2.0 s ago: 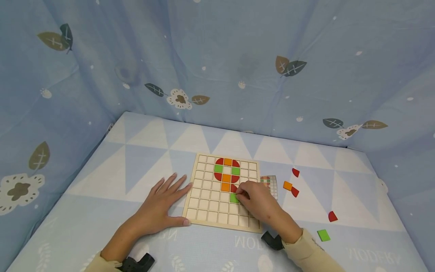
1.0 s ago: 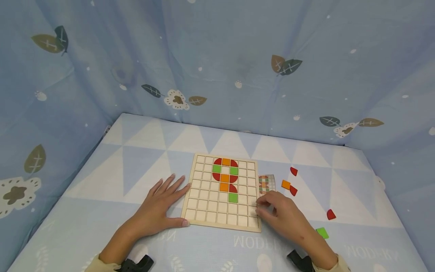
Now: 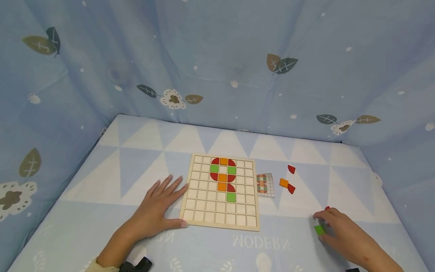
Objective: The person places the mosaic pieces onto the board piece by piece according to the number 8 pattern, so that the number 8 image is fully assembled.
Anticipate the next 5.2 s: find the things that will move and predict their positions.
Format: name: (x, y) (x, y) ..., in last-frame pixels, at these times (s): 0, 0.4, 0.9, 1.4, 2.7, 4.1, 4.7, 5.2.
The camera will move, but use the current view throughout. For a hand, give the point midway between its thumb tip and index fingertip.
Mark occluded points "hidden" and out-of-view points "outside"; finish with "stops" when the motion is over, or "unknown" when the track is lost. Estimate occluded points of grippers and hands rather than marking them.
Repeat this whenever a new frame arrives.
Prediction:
red quarter-circle mosaic piece: (328, 209) (328, 209) (329, 211) (329, 211) (266, 206) (230, 206) stops
right hand: (313, 229) (322, 224) (327, 210) (328, 215) (267, 208) (231, 205) (262, 205) (284, 198)

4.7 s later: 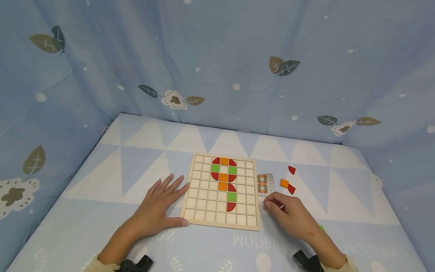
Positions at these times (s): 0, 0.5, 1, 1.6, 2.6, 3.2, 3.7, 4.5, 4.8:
orange square mosaic piece: (284, 184) (284, 184) (284, 183) (285, 186) (259, 192) (225, 203) (220, 207) stops
right hand: (263, 205) (284, 198) (285, 187) (286, 190) (262, 193) (226, 202) (221, 205) (222, 211) (241, 205)

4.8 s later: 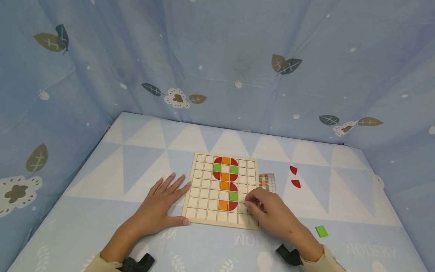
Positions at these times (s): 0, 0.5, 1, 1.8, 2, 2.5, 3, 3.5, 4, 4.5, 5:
red quarter-circle mosaic piece: (296, 184) (296, 184) (296, 184) (295, 186) (296, 189) (286, 187) (244, 193) (214, 200) (213, 204) stops
right hand: (243, 204) (287, 202) (295, 187) (297, 191) (298, 193) (288, 191) (246, 195) (216, 200) (214, 202) (211, 206) (223, 200)

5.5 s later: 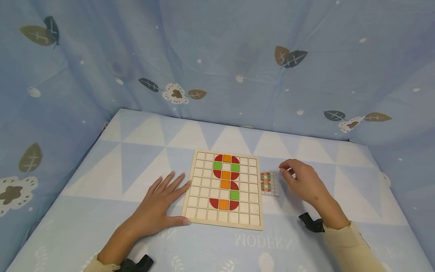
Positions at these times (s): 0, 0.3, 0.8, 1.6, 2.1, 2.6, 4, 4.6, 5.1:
red quarter-circle mosaic piece: (297, 168) (297, 168) (297, 167) (295, 175) (292, 175) (292, 178) (245, 175) (217, 181) (215, 184)
right hand: (279, 170) (289, 168) (293, 169) (294, 172) (290, 176) (291, 180) (245, 174) (215, 179) (214, 182)

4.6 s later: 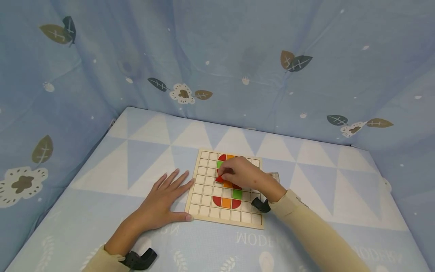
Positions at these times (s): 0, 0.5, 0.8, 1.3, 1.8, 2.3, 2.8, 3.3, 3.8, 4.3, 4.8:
green square mosaic piece: (326, 232) (326, 232) (326, 232) (326, 232) (326, 232) (326, 232) (326, 232) (327, 233) (317, 227) (287, 209) (240, 189)
right hand: (219, 178) (217, 181) (217, 182) (219, 181) (244, 190) (286, 204) (314, 228) (323, 235) (317, 227) (288, 210) (244, 191)

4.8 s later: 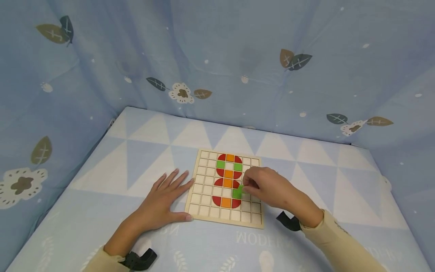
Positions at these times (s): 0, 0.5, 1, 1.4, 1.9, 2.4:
green square mosaic piece: (240, 189) (219, 187) (217, 191) stops
right hand: (244, 191) (219, 186) (216, 191) (219, 194) (253, 197) (279, 197)

